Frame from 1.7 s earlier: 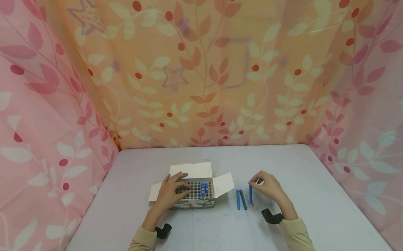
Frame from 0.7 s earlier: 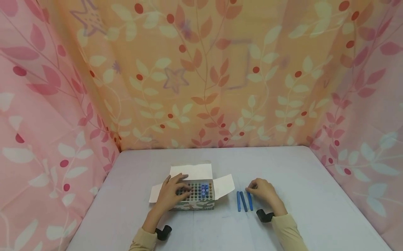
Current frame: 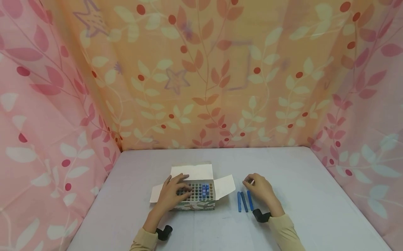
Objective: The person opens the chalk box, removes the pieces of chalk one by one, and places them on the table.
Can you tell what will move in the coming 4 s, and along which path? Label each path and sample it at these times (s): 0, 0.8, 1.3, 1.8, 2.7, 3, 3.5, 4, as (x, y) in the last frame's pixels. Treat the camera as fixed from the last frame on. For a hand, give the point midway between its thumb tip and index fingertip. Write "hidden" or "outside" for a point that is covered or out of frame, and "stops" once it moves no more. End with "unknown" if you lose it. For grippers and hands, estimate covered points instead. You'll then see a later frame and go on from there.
light blue chalk stick: hidden hidden hidden hidden (205, 194) (206, 188) (213, 184) (237, 179)
right hand: (244, 184) (231, 170) (218, 175) (204, 191) (202, 195) (202, 191) (215, 180) (238, 173)

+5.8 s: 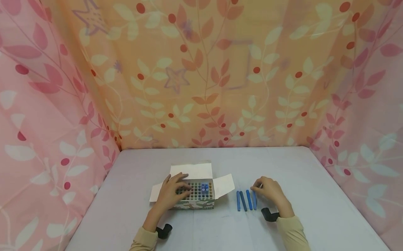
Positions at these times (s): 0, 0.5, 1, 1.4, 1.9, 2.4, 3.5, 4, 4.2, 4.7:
right hand: (252, 190) (251, 192) (251, 192) (251, 190) (248, 180) (233, 172) (201, 193) (201, 192) (201, 190) (203, 186)

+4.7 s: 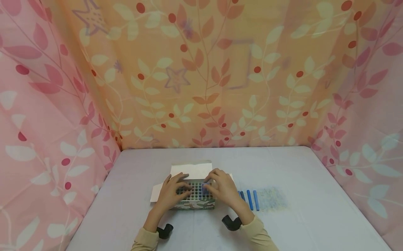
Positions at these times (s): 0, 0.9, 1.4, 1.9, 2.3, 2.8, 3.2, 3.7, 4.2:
lavender chalk stick: (205, 188) (217, 183) (230, 181) (240, 181) (251, 184) (257, 189) (262, 195) (262, 198) (262, 199)
right hand: (204, 186) (218, 179) (230, 176) (246, 176) (253, 178) (258, 182) (262, 186) (261, 189) (258, 189)

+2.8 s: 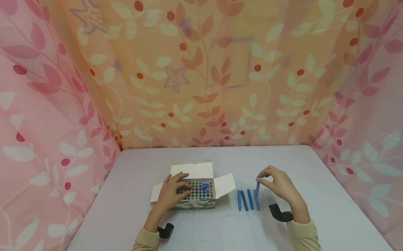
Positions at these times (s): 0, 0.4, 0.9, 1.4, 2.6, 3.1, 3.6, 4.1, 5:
lavender chalk stick: (258, 189) (263, 195) (263, 198) stops
right hand: (258, 181) (262, 186) (261, 189) (259, 189) (256, 183) (246, 178) (228, 174) (205, 187) (201, 188)

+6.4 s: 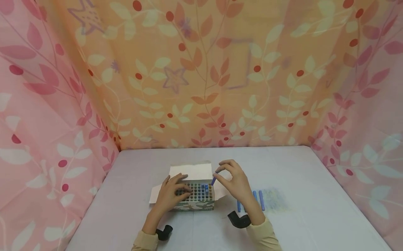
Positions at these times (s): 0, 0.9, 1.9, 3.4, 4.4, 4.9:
dark violet chalk stick: (214, 179) (245, 172) (268, 187) (268, 196) stops
right hand: (215, 177) (246, 167) (268, 180) (266, 191) (263, 181) (254, 169)

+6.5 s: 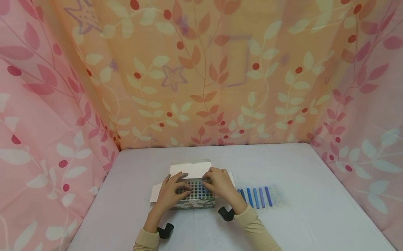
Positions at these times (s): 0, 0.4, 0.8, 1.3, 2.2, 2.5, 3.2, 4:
slate blue chalk stick: (204, 183) (204, 183) (204, 183) (206, 180) (238, 169) (251, 169) (268, 175) (277, 196)
right hand: (201, 184) (201, 184) (201, 182) (205, 177) (241, 165) (255, 164) (271, 169) (274, 187)

